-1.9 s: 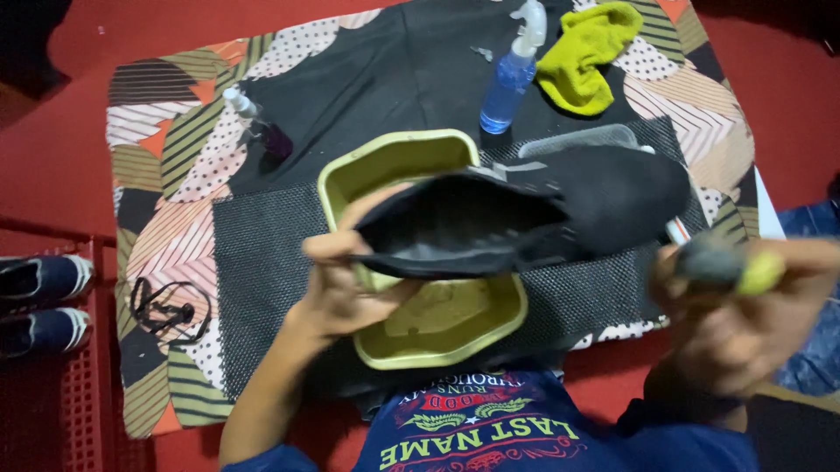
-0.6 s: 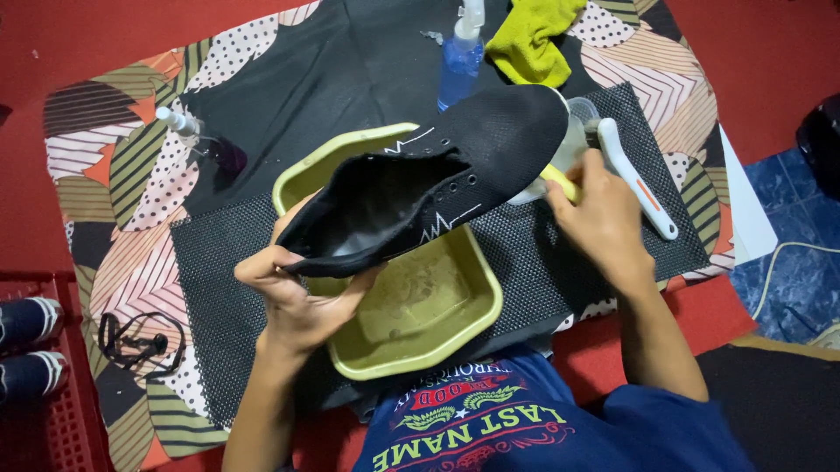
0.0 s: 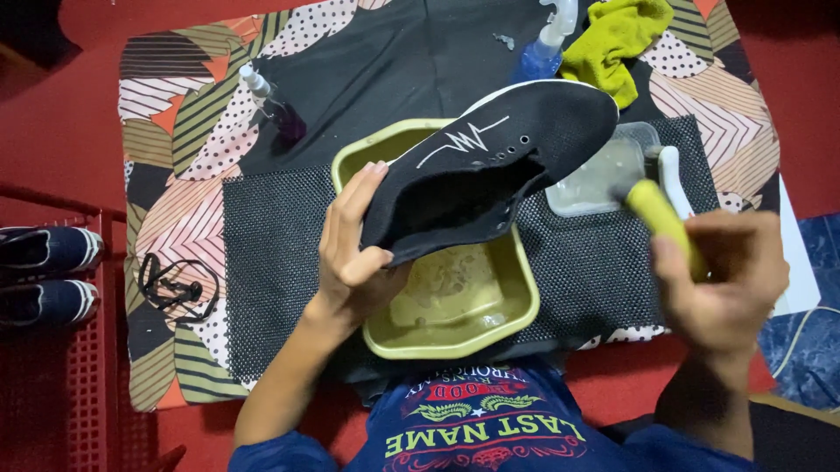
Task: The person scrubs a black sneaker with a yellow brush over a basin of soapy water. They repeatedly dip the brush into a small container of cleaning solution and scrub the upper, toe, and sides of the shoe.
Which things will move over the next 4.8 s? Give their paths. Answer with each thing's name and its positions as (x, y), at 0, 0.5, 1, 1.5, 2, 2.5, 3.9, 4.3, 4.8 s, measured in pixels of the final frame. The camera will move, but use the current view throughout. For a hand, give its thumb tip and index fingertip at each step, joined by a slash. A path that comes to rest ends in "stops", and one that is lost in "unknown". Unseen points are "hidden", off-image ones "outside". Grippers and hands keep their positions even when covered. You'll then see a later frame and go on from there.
black sneaker with white zigzag: (488, 168) (464, 140) (476, 145) (482, 147) (479, 140) (483, 146) (514, 172) (516, 176) (501, 176)
yellow scrubbing brush: (667, 226) (545, 221) (495, 264) (557, 196) (480, 252) (500, 262) (480, 278) (484, 261) (544, 177)
left hand: (405, 242)/(377, 238) (407, 235)/(399, 253) (413, 239)/(402, 251) (413, 231)/(408, 248) (434, 231)/(405, 250) (438, 251)/(389, 242) (452, 277)/(402, 204) (435, 260)/(409, 209) (433, 264)/(412, 213)
right hand: (656, 235)/(693, 227) (541, 266)/(567, 253) (524, 274)/(539, 257) (554, 231)/(580, 214) (498, 288)/(512, 266) (512, 297)/(528, 273) (505, 287)/(530, 265) (506, 280)/(525, 255) (549, 220)/(576, 208)

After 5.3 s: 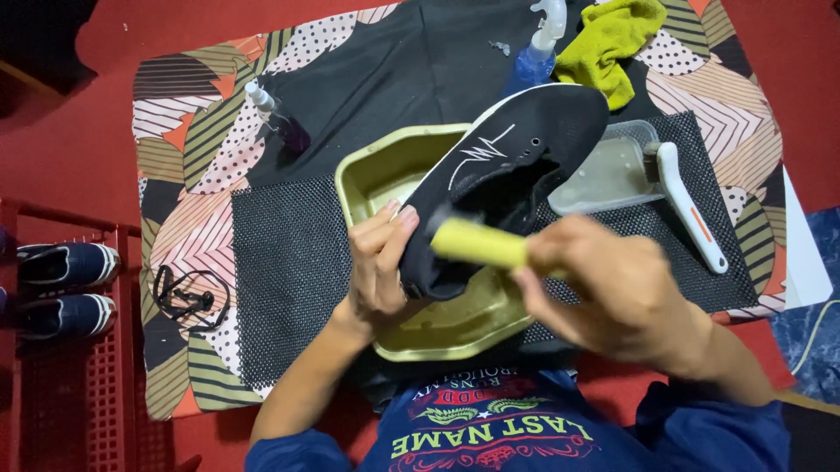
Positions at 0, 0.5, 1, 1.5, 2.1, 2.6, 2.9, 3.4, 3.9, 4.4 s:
yellow scrubbing brush: (492, 246) (554, 178) (610, 184) (565, 225) (606, 178) (571, 225) (582, 198) (654, 179) (612, 197) (596, 193)
left hand: (419, 254)/(406, 221) (421, 259)/(416, 233) (419, 251)/(430, 239) (417, 258)/(408, 230) (424, 263)/(392, 234) (407, 266)/(399, 239) (408, 262)/(400, 240) (418, 265)/(370, 213) (400, 214)/(394, 185) (419, 221)/(392, 186)
right hand: (535, 254)/(550, 239) (560, 220)/(591, 198) (603, 215)/(640, 197) (593, 243)/(629, 215) (607, 208)/(639, 194) (581, 251)/(611, 229) (587, 227)/(619, 211) (654, 196)/(679, 189) (613, 207)/(632, 204) (598, 205)/(615, 200)

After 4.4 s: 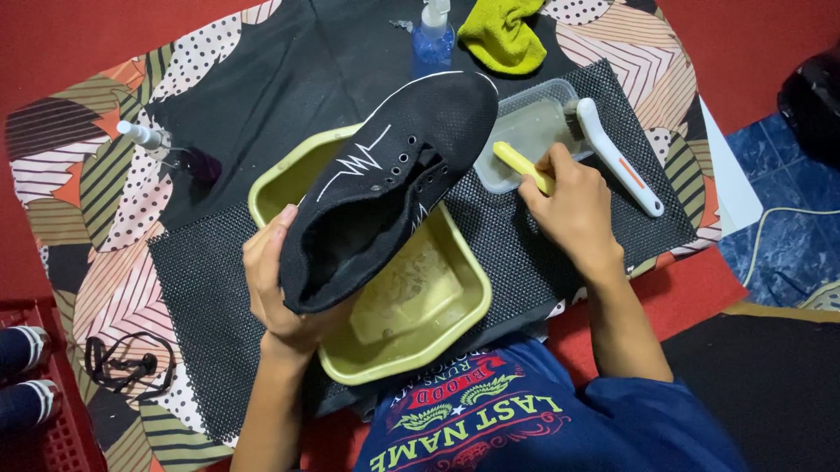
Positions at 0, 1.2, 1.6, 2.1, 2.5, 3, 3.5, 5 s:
black sneaker with white zigzag: (390, 184) (397, 197) (396, 204) (393, 196) (394, 189) (385, 199) (375, 189) (390, 190)
yellow scrubbing brush: (522, 168) (589, 162) (523, 168) (518, 157) (482, 175) (437, 252) (455, 238) (496, 173)
left hand: (319, 259)/(279, 229) (354, 288)/(287, 240) (331, 294)/(300, 254) (329, 282)/(298, 251) (327, 279)/(298, 256) (312, 281)/(290, 255) (310, 278)/(291, 255) (315, 283)/(297, 259)
right hand: (527, 180)/(542, 171) (590, 172)/(611, 164) (524, 199)/(556, 187) (518, 186)/(548, 173) (494, 204)/(518, 192) (457, 255)/(472, 237) (466, 259)/(482, 239) (496, 203)/(516, 188)

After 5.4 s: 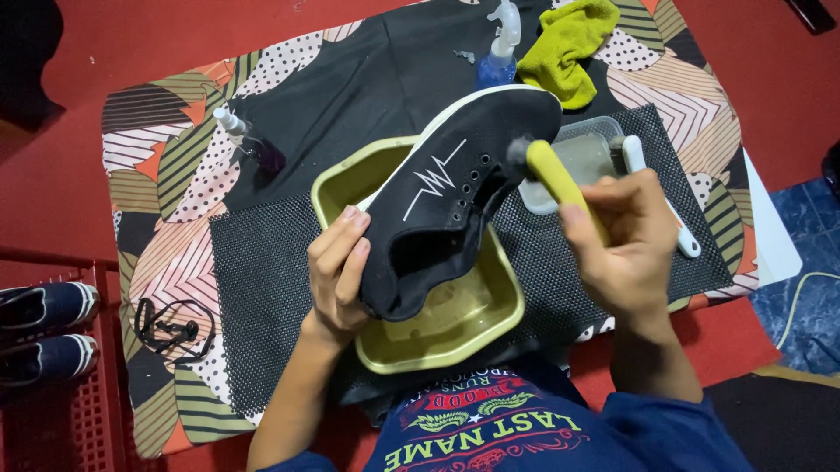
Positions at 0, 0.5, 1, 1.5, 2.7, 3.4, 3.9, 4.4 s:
black sneaker with white zigzag: (453, 193) (448, 190) (456, 178) (444, 198) (413, 195) (417, 200) stops
yellow scrubbing brush: (562, 187) (534, 187) (557, 212) (547, 243) (571, 191) (578, 193) (578, 192) (591, 187)
left hand: (379, 266)/(368, 242) (374, 268)/(371, 247) (392, 296)/(356, 235) (439, 268)/(393, 153) (423, 210)/(374, 132) (412, 223)/(381, 134) (421, 220)/(382, 135) (421, 219)/(380, 134)
right hand: (560, 212)/(579, 203) (485, 234)/(514, 217) (492, 230)/(501, 221) (482, 255)/(513, 256) (564, 208)/(583, 204) (577, 203)/(592, 194) (577, 204)/(592, 197) (589, 198)/(602, 186)

